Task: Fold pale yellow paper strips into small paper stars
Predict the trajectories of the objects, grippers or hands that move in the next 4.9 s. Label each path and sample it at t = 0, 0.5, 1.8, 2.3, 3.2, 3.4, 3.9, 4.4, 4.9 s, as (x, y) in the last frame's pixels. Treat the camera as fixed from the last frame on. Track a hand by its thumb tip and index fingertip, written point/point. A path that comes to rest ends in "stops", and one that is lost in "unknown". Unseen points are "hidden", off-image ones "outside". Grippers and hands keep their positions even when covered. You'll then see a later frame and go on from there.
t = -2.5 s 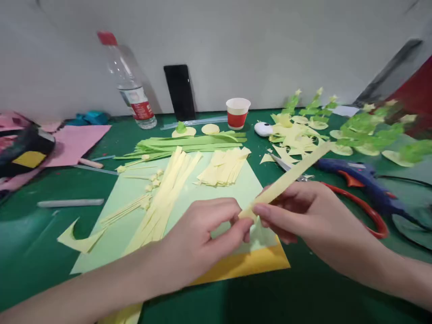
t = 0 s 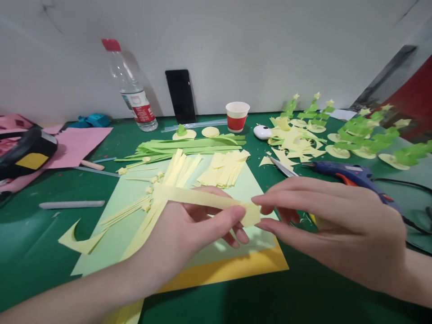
pale yellow paper strip (star piece): (226, 204) (222, 204) (231, 203) (276, 233) (256, 198) (257, 205) (255, 124) (263, 134) hidden
left hand: (245, 210)/(244, 232) (242, 208)/(239, 237) (245, 212)/(246, 224) (240, 217)/(252, 224) (248, 217)/(234, 249) (252, 221)/(240, 261) (245, 142)/(232, 183) (244, 142)/(242, 190) unknown
right hand: (261, 208)/(247, 219) (252, 209)/(243, 217) (237, 227)/(259, 253) (258, 227)/(275, 245) (244, 218)/(258, 243) (242, 226)/(258, 259) (234, 146)/(249, 175) (232, 154)/(259, 174) unknown

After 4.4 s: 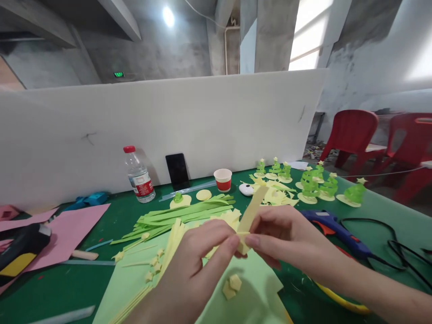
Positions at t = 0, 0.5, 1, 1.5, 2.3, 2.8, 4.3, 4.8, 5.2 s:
pale yellow paper strip (star piece): (246, 225) (258, 250) (249, 230) (254, 233) (241, 231) (240, 236) (235, 232) (242, 234) (249, 246)
left hand: (236, 231)/(243, 268) (248, 251)/(261, 259) (235, 233)/(235, 247) (249, 247)/(249, 273) (240, 237)/(241, 300) (245, 240)/(229, 290) (236, 232)/(243, 251) (235, 235)/(248, 248) (249, 245)/(247, 267)
right hand: (232, 247)/(249, 254) (255, 260)/(261, 267) (240, 255)/(236, 246) (249, 242)/(251, 266) (258, 241)/(238, 266) (252, 250)/(244, 258) (242, 236)/(240, 243) (244, 240)/(256, 276) (243, 251)/(264, 295)

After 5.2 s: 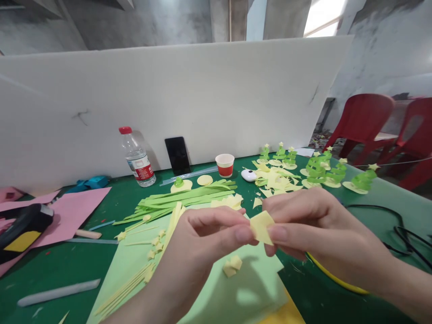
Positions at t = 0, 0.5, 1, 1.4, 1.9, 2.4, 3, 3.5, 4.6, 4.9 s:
pale yellow paper strip (star piece): (261, 227) (255, 224) (259, 243) (259, 235) (255, 238) (253, 231) (256, 226) stops
left hand: (262, 225)/(260, 249) (248, 225)/(240, 243) (249, 230)/(251, 276) (248, 223)/(248, 267) (247, 226)/(230, 266) (256, 224)/(254, 234) (255, 235)/(256, 237) (263, 240)/(255, 241) (255, 225)/(252, 229) (251, 225)/(253, 233)
right hand: (254, 232)/(279, 279) (251, 237)/(271, 261) (250, 233)/(269, 277) (252, 224)/(277, 272) (246, 254)/(247, 231) (255, 228)/(246, 236) (260, 228)/(249, 226) (257, 226)/(247, 233) (258, 225)/(249, 219) (259, 223)/(249, 217)

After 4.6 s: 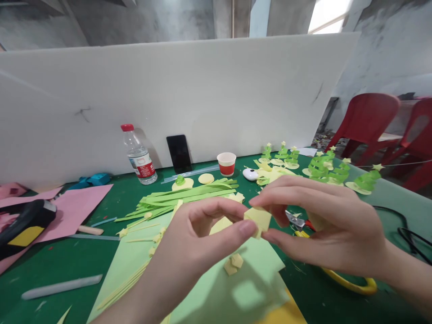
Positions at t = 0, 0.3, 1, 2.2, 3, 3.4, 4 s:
left hand: (257, 221)/(254, 225) (253, 221)/(255, 228) (263, 226)/(254, 229) (257, 224)/(254, 229) (272, 236)/(248, 230) (251, 210)/(264, 235) (238, 210)/(232, 245)
right hand: (260, 220)/(251, 214) (262, 219)/(251, 212) (263, 219)/(250, 213) (255, 222)/(257, 221) (256, 218)/(257, 218) (254, 218)/(253, 215) (253, 224)/(250, 214)

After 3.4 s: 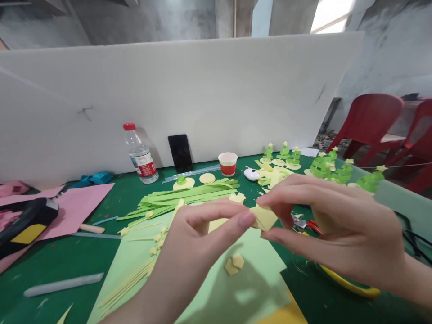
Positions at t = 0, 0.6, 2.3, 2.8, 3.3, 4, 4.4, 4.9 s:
pale yellow paper strip (star piece): (263, 218) (260, 221) (267, 228) (277, 237) (269, 241) (268, 233) (268, 234) (266, 228)
left hand: (255, 210)/(269, 236) (242, 210)/(237, 245) (269, 229)/(249, 253) (275, 232)/(264, 262) (254, 237)/(245, 258) (263, 231)/(252, 238) (259, 235)/(244, 253) (238, 228)/(231, 261)

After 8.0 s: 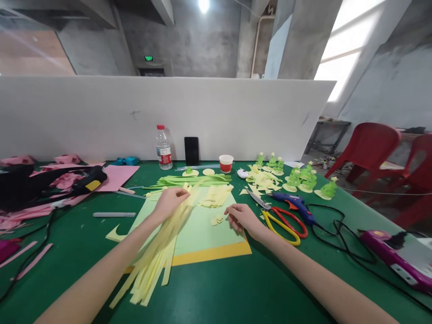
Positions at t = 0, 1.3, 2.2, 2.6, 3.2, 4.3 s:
pale yellow paper strip: (169, 229) (191, 276) (199, 266) (204, 271) (226, 266) (220, 258)
left hand: (193, 194)/(192, 191) (214, 229)/(216, 228) (214, 216)/(209, 230) (214, 215)/(212, 230) (212, 228)/(224, 233) (208, 217)/(210, 214)

